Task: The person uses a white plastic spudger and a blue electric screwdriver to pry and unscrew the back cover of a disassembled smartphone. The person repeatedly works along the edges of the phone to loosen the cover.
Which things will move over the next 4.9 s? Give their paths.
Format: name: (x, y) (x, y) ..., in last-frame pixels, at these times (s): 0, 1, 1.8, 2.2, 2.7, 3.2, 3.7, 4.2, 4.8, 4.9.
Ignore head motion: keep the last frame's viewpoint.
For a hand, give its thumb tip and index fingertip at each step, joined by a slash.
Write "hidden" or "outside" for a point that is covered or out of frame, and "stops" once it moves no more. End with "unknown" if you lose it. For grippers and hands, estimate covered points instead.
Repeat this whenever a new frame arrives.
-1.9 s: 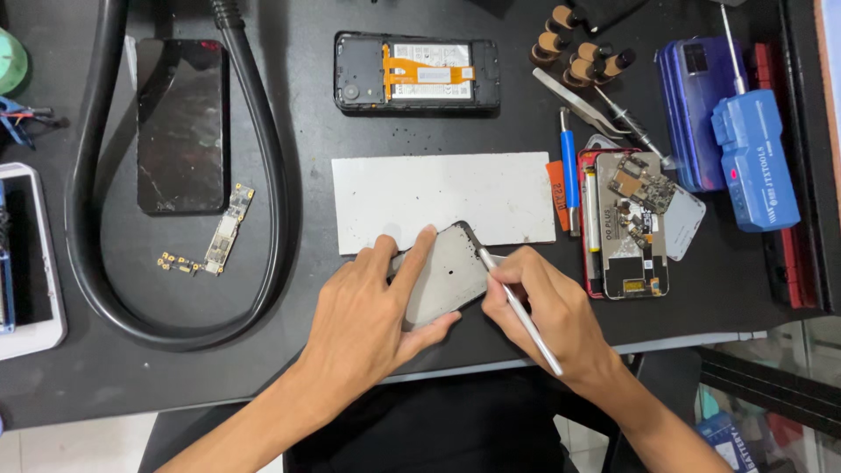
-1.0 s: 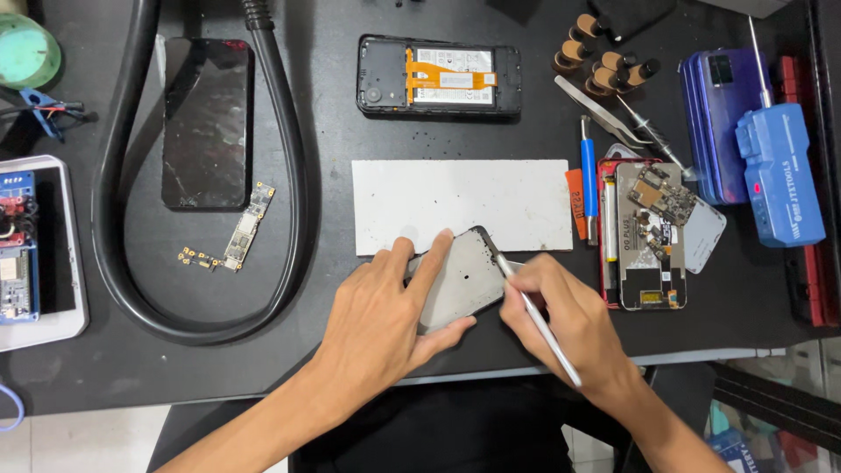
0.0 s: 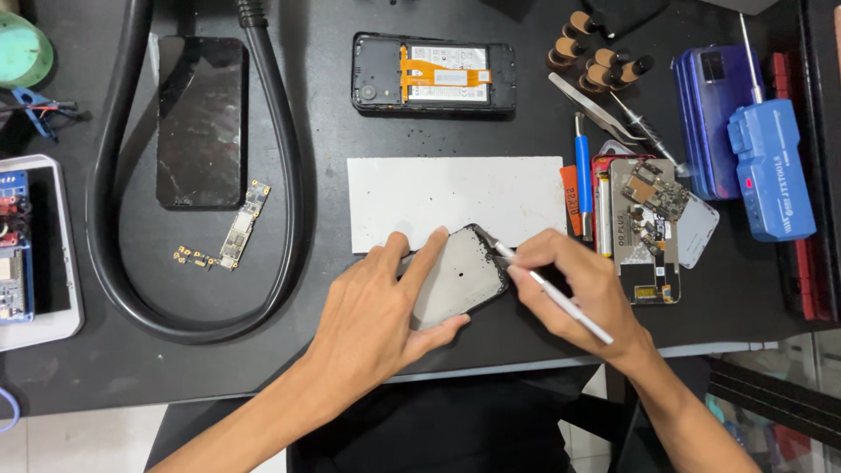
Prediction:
gray phone frame with black rim: (444, 281) (393, 160) (373, 149) (374, 151) (388, 170) (404, 218) stops
white pen-shaped spudger: (549, 290) (552, 154) (511, 164) (534, 160) (547, 169) (540, 302) (529, 302) (522, 298) (524, 292) (525, 289)
left hand: (459, 324)/(439, 228) (456, 205)/(394, 86) (428, 183)/(434, 129) (421, 184)/(433, 129) (425, 184)/(446, 166) (445, 225)/(431, 188) (446, 225)/(432, 191) (443, 224)/(433, 193) stops
right hand: (517, 275)/(525, 266) (496, 145)/(486, 144) (479, 162)/(487, 159) (502, 149)/(508, 163) (507, 152)/(524, 164) (515, 279)/(521, 262) (504, 279)/(515, 262) (498, 276)/(509, 263) stops

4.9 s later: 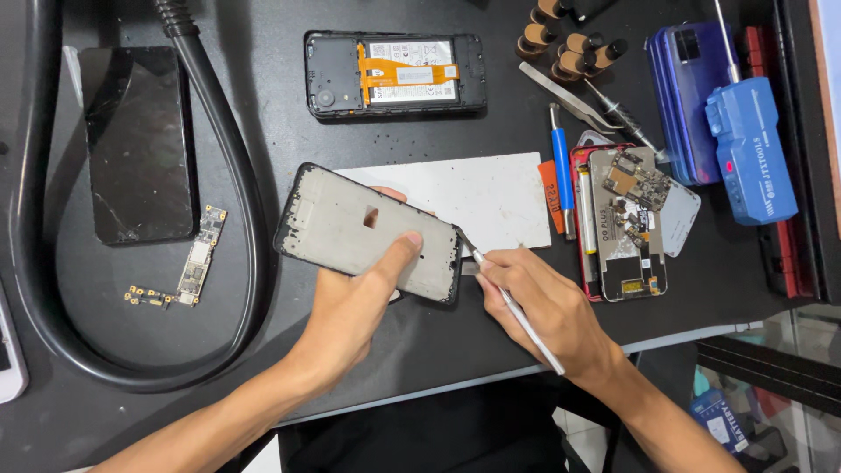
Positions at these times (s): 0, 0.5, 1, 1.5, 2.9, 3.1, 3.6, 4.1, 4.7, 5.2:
gray phone frame with black rim: (369, 235) (386, 232) (359, 276) (364, 295) (366, 286) (371, 297) (370, 289) (363, 259) (362, 261) (363, 271)
white pen-shaped spudger: (511, 302) (553, 325) (531, 350) (516, 355) (516, 356) (515, 356) (512, 360) (502, 357) (523, 357) (502, 374)
left hand: (412, 241)/(399, 205) (428, 245)/(418, 193) (394, 279)/(389, 265) (397, 302)/(388, 289) (401, 293)/(392, 281) (408, 306)/(400, 289) (354, 244)/(324, 194) (349, 208)/(332, 151) (350, 206)/(336, 154) (347, 219)/(335, 166)
right hand: (481, 285)/(490, 272) (518, 301)/(524, 283) (494, 324)/(506, 313) (478, 330)/(490, 317) (478, 332)/(492, 320) (477, 333)/(491, 321) (475, 335)/(488, 325) (469, 332)/(479, 321) (487, 338)/(497, 325) (465, 345)/(477, 330)

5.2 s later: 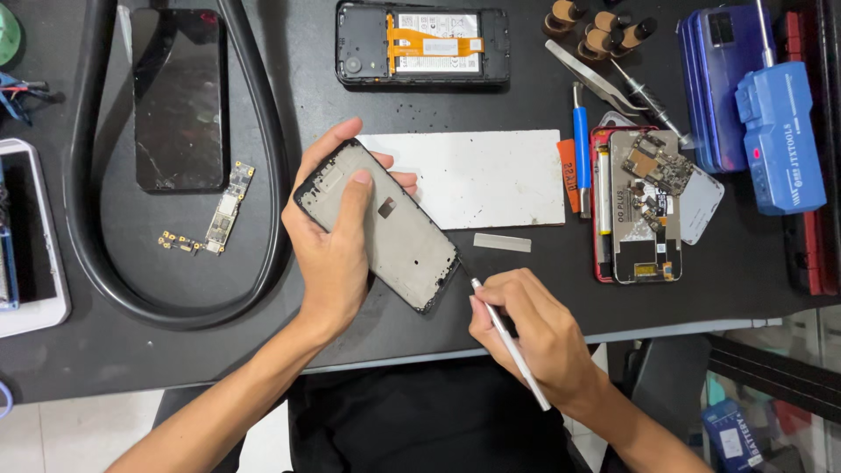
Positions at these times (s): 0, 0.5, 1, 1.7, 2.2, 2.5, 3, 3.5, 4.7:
gray phone frame with black rim: (377, 225) (377, 221) (378, 219) (385, 244) (379, 226) (381, 215) (381, 212) (379, 234) (369, 278)
white pen-shaped spudger: (505, 336) (501, 331) (506, 322) (520, 331) (512, 326) (517, 319) (521, 315) (533, 317) (516, 350)
left hand: (365, 172)/(357, 122) (364, 168)/(359, 122) (364, 168)/(359, 120) (378, 201)/(364, 163) (371, 177)/(359, 131) (374, 162)/(365, 112) (372, 161)/(370, 110) (365, 177)/(356, 135) (354, 235)/(323, 194)
right hand: (471, 308)/(483, 292) (471, 304)/(483, 298) (468, 300)/(480, 291) (483, 304)/(498, 292) (478, 301)/(489, 286) (481, 298)/(491, 285) (479, 299)/(491, 285) (497, 298)/(503, 279) (479, 325)/(487, 313)

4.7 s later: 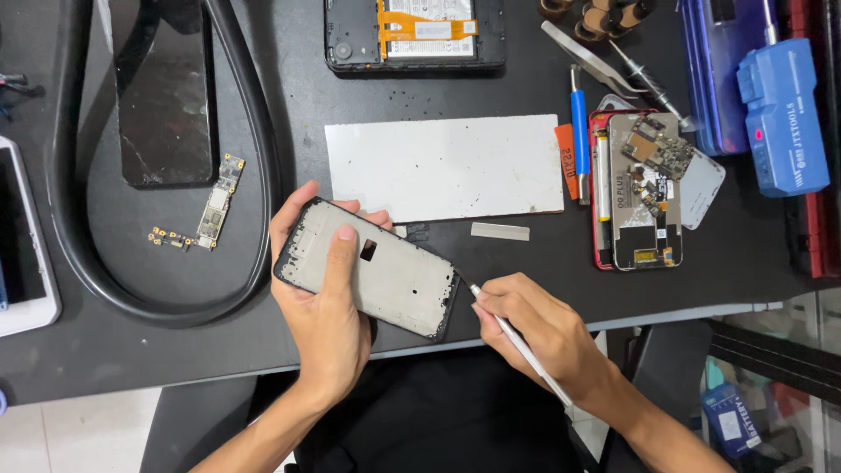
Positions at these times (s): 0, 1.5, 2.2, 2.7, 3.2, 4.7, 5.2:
gray phone frame with black rim: (365, 271) (498, 131) (400, 74) (399, 85) (408, 94) stops
white pen-shaped spudger: (516, 340) (563, 232) stops
blue electric screwdriver: (783, 118) (797, 100) (628, 283) (607, 236) (603, 220) (592, 239) (590, 246)
left hand: (348, 227)/(315, 185) (520, 108)/(517, 107) (339, 17)/(446, 45) (346, 30)/(438, 61) (363, 42)/(448, 74) (351, 40)/(441, 68) (355, 40)/(443, 66)
right hand: (479, 316)/(486, 303) (748, 98)/outside (648, 283)/(573, 233) (565, 259)/(585, 185) (561, 249)/(587, 172) (551, 268)/(574, 195) (550, 279)/(570, 203)

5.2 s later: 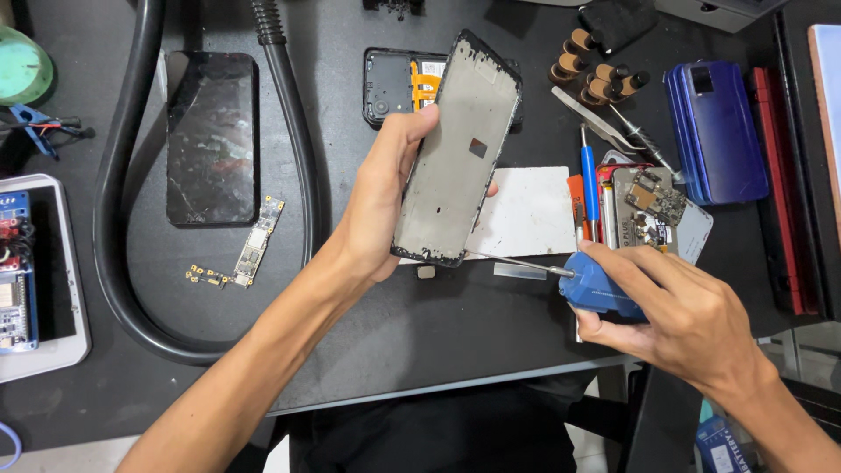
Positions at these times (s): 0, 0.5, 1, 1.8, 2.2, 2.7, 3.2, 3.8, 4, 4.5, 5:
gray phone frame with black rim: (457, 152) (455, 148) (454, 146) (454, 137) (440, 125) (420, 127) (419, 132) (477, 159) (474, 154) (451, 144) (447, 144)
blue electric screwdriver: (610, 286) (608, 288) (612, 288) (598, 301) (615, 299) (595, 305) (582, 313) (608, 297) (612, 294) (586, 305) (569, 306)
left hand: (426, 110)/(489, 130) (420, 109)/(485, 127) (418, 105)/(482, 126) (407, 105)/(484, 121) (375, 104)/(480, 108) (358, 123)/(456, 112) (363, 142)/(456, 128) (421, 136)/(506, 138) (417, 130)/(506, 135) (392, 121)/(493, 139) (387, 122)/(488, 140)
right hand: (574, 317)/(591, 248) (574, 316)/(589, 251) (576, 319)/(594, 248) (572, 322)/(584, 258) (585, 315)/(604, 257) (563, 321)/(582, 263) (553, 330)/(570, 270) (578, 325)/(591, 258) (579, 325)/(592, 255) (558, 325)/(570, 262) (541, 328)/(552, 265)

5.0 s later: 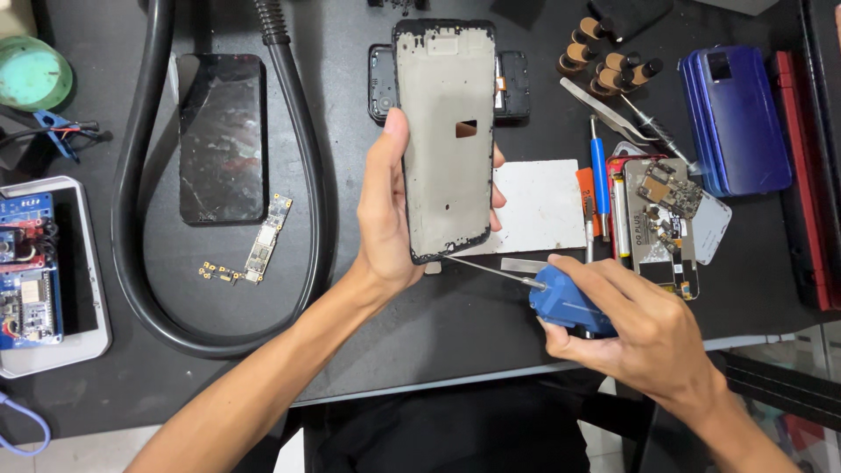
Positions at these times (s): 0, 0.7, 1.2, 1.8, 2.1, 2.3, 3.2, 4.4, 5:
gray phone frame with black rim: (447, 139) (431, 133) (430, 132) (405, 124) (404, 124) (423, 134) (477, 137) (461, 137) (460, 136)
blue electric screwdriver: (576, 301) (573, 299) (557, 310) (558, 314) (530, 345) (559, 346) (658, 323) (611, 336) (614, 335)
left hand: (386, 118)/(489, 134) (373, 116)/(479, 122) (370, 120)/(476, 120) (344, 126)/(450, 121) (340, 128)/(452, 116) (435, 147)/(460, 102) (528, 185)/(510, 78) (508, 171)/(480, 71) (508, 168)/(479, 68)
right hand: (548, 323)/(558, 260) (543, 323)/(554, 261) (530, 331)/(537, 270) (527, 334)/(542, 270) (506, 369)/(513, 305) (528, 366)/(540, 307) (620, 326)/(654, 276) (573, 344)/(597, 296) (575, 345)/(603, 297)

